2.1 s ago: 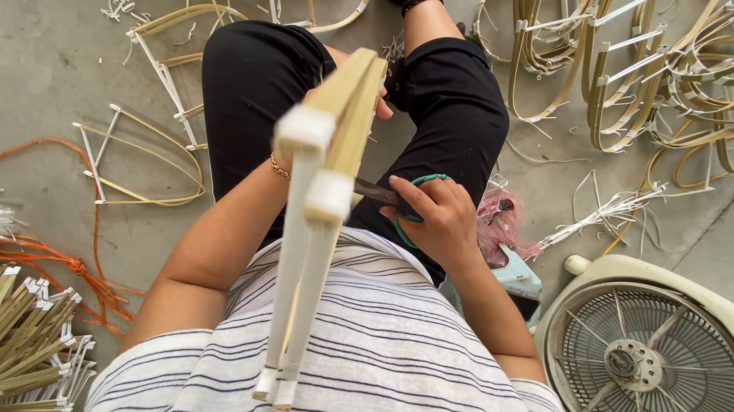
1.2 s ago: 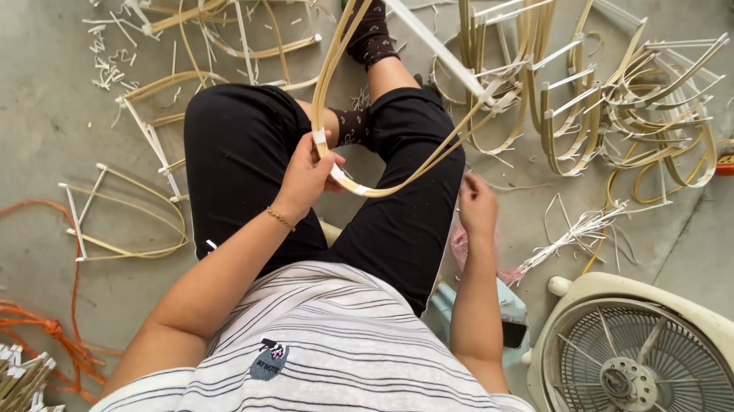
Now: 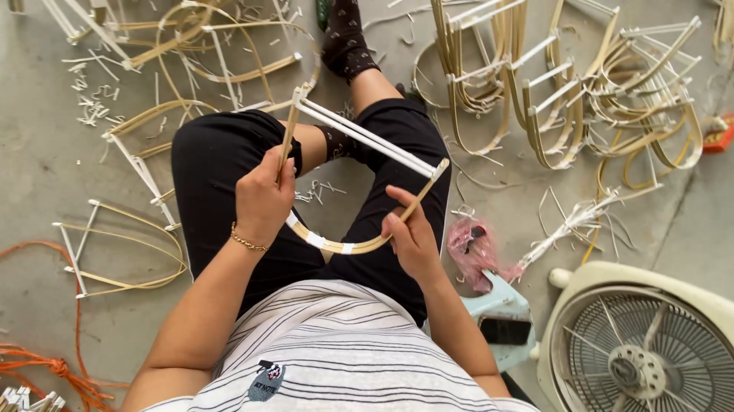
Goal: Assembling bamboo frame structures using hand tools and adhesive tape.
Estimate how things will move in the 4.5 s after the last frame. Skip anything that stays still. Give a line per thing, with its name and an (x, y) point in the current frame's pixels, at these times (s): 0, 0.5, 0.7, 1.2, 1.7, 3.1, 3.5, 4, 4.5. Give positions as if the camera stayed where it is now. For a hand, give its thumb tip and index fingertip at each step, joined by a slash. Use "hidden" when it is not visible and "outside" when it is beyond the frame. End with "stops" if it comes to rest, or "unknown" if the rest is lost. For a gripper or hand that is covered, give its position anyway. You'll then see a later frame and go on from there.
U-shaped bamboo frame with white crossbars: (356, 183) (352, 189) (345, 197) (330, 234) (326, 231) (247, 262) (289, 295) (285, 296) (301, 308)
red-handled pruning shears: hidden hidden hidden hidden hidden (401, 204) (408, 227) (456, 234) (400, 250)
left hand: (291, 159)/(287, 143) (297, 154)/(291, 144) (294, 128)/(307, 122) (380, 238)/(371, 236) (385, 250)/(378, 241) (334, 184)/(341, 170) (360, 212)/(375, 195) (356, 203)/(372, 194) (363, 217)/(376, 207)
right hand: (392, 216)/(389, 191) (374, 234)/(376, 208) (380, 233)/(377, 213) (405, 246)/(396, 265) (397, 244)/(407, 263) (408, 222)/(414, 223) (436, 232)/(439, 220) (447, 273)/(434, 240) (397, 298)/(403, 231)

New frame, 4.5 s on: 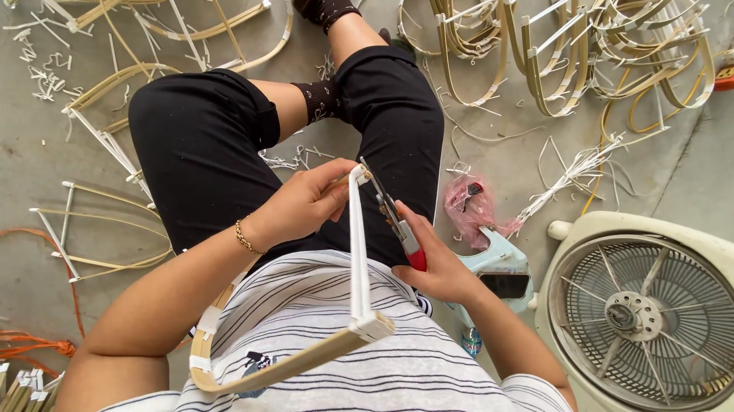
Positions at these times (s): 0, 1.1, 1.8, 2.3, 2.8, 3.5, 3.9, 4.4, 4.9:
U-shaped bamboo frame with white crossbars: (292, 292) (294, 281) (287, 259) (299, 296) (211, 123) hidden hidden hidden hidden
U-shaped bamboo frame with white crossbars: (473, 59) (473, 59) (473, 59) (473, 59) (473, 59) (473, 59) (463, 104) (365, 98) (307, 133)
red-handled pruning shears: (397, 223) (396, 219) (408, 240) stops
left hand: (352, 190)/(367, 178) (349, 185)/(359, 187) (361, 202)/(375, 179) (370, 211)/(384, 206) (209, 73)/(223, 79) (163, 112)/(154, 113) (178, 109)/(173, 111) (322, 111)/(315, 74) (304, 114)/(309, 103)
right hand: (395, 273)/(398, 203) (396, 261)/(399, 199) (386, 231)/(403, 196) (377, 206)/(396, 194) (403, 187)/(418, 148) (416, 128)/(427, 117) (453, 111)/(465, 93) (408, 192)/(392, 173) (380, 218)/(367, 209)

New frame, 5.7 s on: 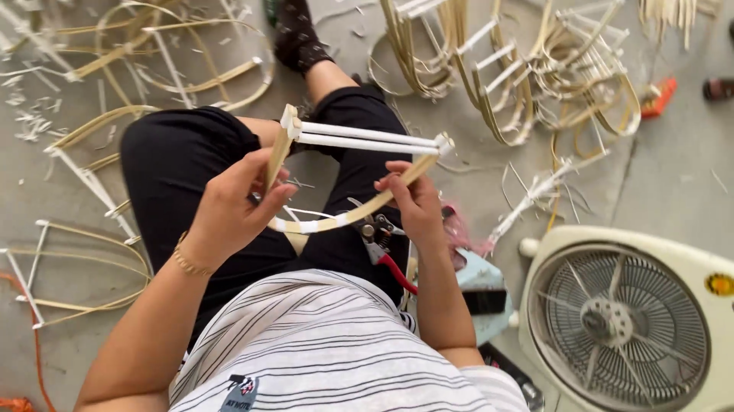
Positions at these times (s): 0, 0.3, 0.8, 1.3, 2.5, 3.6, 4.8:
U-shaped bamboo frame with white crossbars: (350, 174) (375, 140) (366, 143) (305, 197) (328, 199) (354, 204) (309, 139)
left hand: (291, 185)/(282, 155) (277, 185)/(258, 151) (314, 183)/(325, 179) (298, 164)/(309, 143) (301, 179)/(314, 170) (307, 182)/(316, 188) (285, 130)/(297, 143)
right hand: (396, 178)/(390, 166) (421, 177)/(417, 163) (386, 208)/(395, 200) (348, 189)/(342, 173) (341, 149)/(341, 142) (334, 172)/(337, 177) (383, 156)/(375, 145)

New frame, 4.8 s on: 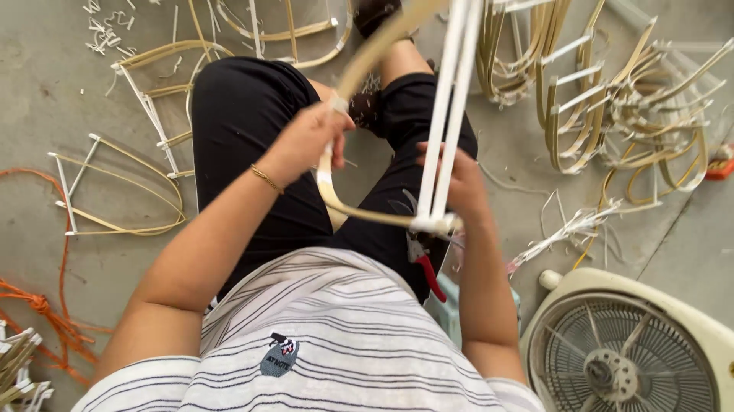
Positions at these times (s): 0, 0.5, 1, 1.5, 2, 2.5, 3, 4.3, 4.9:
U-shaped bamboo frame with white crossbars: (390, 132) (425, 100) (404, 177) (412, 164) (250, 79) (191, 122) (229, 109) (455, 191) (452, 199)
green-handled scissors: hidden hidden hidden hidden hidden (352, 181) (353, 196) (369, 213) (376, 211)
left hand: (342, 114)/(349, 129) (375, 114)/(375, 86) (397, 172)/(393, 172) (406, 179)/(417, 153) (211, 70)/(220, 58) (227, 122)/(232, 126) (261, 153)/(271, 152) (345, 147)/(349, 156) (348, 151)/(339, 161)
right hand: (430, 160)/(424, 148) (510, 171)/(520, 154) (425, 182)/(420, 196) (455, 153)/(458, 126) (463, 229)/(459, 229) (373, 224)/(379, 217) (350, 203)/(352, 200) (358, 228)/(382, 202) (363, 223)/(398, 212)

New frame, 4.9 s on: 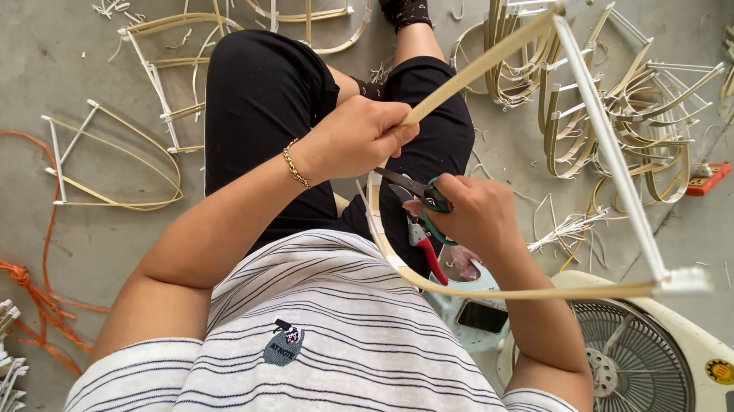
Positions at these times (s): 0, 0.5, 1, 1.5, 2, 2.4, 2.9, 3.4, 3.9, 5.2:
U-shaped bamboo frame with white crossbars: (516, 189) (528, 189) (507, 195) (492, 198) (497, 209) (503, 200) (453, 105) (448, 104) (451, 142) hidden
green-handled scissors: (427, 196) (428, 196) (426, 189) (432, 200) (417, 206) (423, 224) (509, 169) hidden hidden hidden
left hand: (416, 132)/(402, 142) (417, 127)/(399, 137) (422, 126)/(401, 133) (418, 122)/(403, 126) (415, 118)/(412, 126) (430, 106)/(416, 107) (381, 79)/(386, 75) (370, 106)/(374, 95) (384, 177)/(385, 148) (278, 8)/(259, 9)
right hand: (409, 207)/(447, 200) (407, 209)/(451, 204) (403, 204)/(448, 193) (415, 228)/(455, 207) (396, 225)/(439, 214) (407, 256)/(440, 233) (493, 174)/(512, 182) (516, 147)/(512, 119) (487, 156)/(490, 136) (395, 136)/(403, 140)

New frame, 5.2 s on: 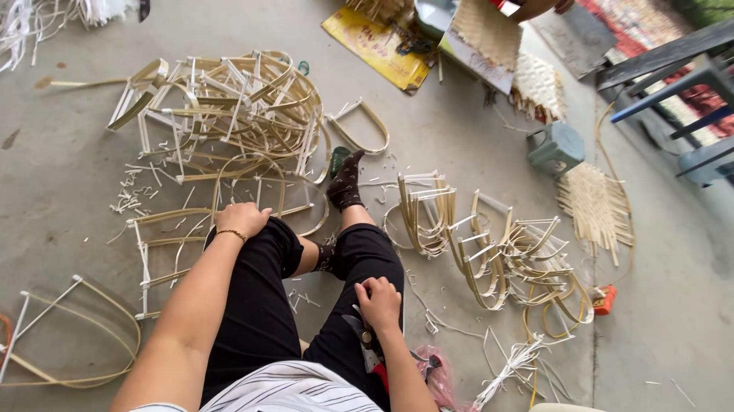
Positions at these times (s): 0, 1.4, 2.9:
left hand: (269, 210)/(254, 212) (265, 212)/(252, 207) (280, 218)/(268, 218)
right hand: (356, 285)/(363, 288) (390, 301)/(392, 303) (373, 285)/(375, 289)

